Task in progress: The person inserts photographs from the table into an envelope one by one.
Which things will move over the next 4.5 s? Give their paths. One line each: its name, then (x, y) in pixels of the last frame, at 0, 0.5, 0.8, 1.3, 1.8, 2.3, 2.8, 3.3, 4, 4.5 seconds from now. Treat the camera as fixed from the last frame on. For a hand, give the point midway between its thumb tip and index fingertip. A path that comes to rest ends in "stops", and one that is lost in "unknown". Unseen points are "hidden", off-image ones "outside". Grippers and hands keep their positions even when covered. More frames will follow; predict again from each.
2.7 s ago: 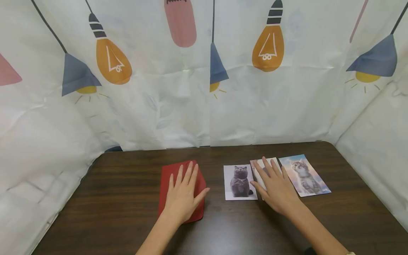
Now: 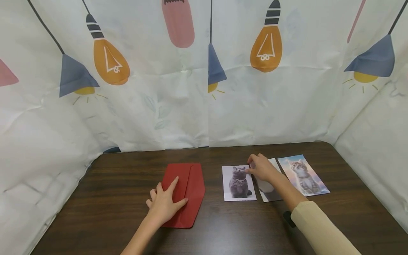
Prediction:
red envelope: (182, 195) (181, 195) (181, 195) (181, 194) (181, 191) (180, 188) (182, 183) (183, 180) (186, 174) (192, 174)
left hand: (175, 191) (170, 192) (171, 190) (172, 188) (173, 187) (172, 185) (173, 182) (173, 177) (177, 174) (184, 173)
right hand: (241, 169) (242, 170) (242, 170) (241, 168) (240, 166) (242, 164) (244, 162) (243, 160) stops

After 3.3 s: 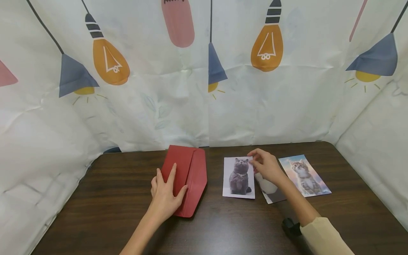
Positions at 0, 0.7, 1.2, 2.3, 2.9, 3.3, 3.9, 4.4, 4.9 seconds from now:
red envelope: (184, 181) (186, 175) (192, 175) (195, 169) (194, 167) (195, 167) (198, 168) (201, 169) (202, 169)
left hand: (173, 178) (177, 174) (184, 174) (187, 169) (186, 166) (187, 167) (190, 168) (194, 169) (194, 169)

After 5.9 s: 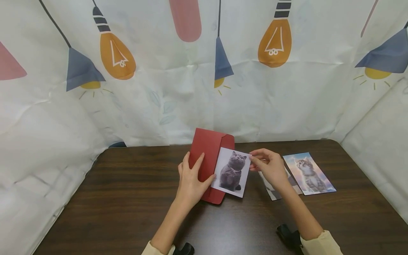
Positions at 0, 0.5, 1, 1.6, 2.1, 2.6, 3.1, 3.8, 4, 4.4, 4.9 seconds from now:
red envelope: (209, 165) (211, 165) (213, 165) (215, 166) (218, 167) (219, 168) (221, 168) (224, 169) (225, 170) stops
dark gray cat photo: (231, 172) (230, 173) (228, 174) (227, 175) (228, 177) (228, 179) (227, 181) (228, 183) stops
left hand: (202, 166) (204, 167) (206, 168) (208, 169) (210, 170) (212, 171) (213, 170) (216, 172) stops
right hand: (245, 157) (243, 158) (241, 159) (238, 160) (236, 161) (234, 162) (232, 164) stops

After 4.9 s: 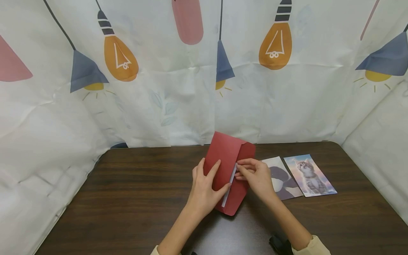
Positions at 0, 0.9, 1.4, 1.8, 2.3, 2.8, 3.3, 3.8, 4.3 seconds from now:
red envelope: (228, 173) (224, 175) (222, 177) (220, 177) (221, 177) (222, 178) stops
dark gray cat photo: (230, 185) (227, 189) (224, 189) (225, 189) (226, 190) (225, 191) (224, 192) stops
left hand: (219, 175) (215, 176) (213, 177) (212, 177) (214, 178) stops
right hand: (231, 166) (231, 167) (233, 167) (229, 176) (227, 174) (229, 172) (238, 164) (250, 157) (259, 154)

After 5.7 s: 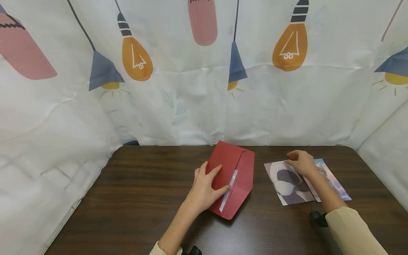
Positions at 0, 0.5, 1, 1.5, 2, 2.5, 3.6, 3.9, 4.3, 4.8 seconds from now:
red envelope: (228, 179) (229, 179) (228, 179) (228, 179) (229, 179) (229, 179) (227, 177) (224, 176) (221, 174) (220, 173)
dark gray cat photo: (229, 191) (229, 191) (229, 191) (229, 191) (229, 191) (229, 191) (227, 189) (225, 188) (223, 185) (221, 185)
panda plush photo: (288, 182) (288, 182) (288, 182) (287, 181) (284, 181) (282, 182) (277, 181) (277, 179) (276, 177) (274, 177)
left hand: (219, 179) (219, 179) (219, 179) (219, 178) (219, 178) (219, 178) (217, 177) (215, 176) (213, 174) (211, 173)

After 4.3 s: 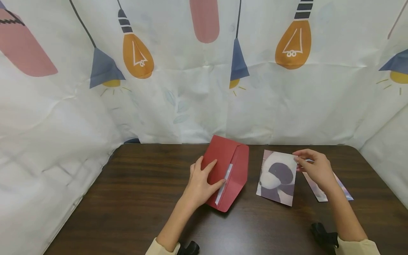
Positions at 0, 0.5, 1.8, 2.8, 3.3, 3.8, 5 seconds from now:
dark gray cat photo: (224, 184) (222, 184) (220, 181) (223, 182) (225, 183) (227, 184) (222, 201)
panda plush photo: (277, 177) (276, 177) (266, 178) (259, 179) (255, 180) (250, 180) (245, 183)
right hand: (290, 158) (289, 157) (280, 158) (273, 159) (270, 160) (266, 161) (259, 163)

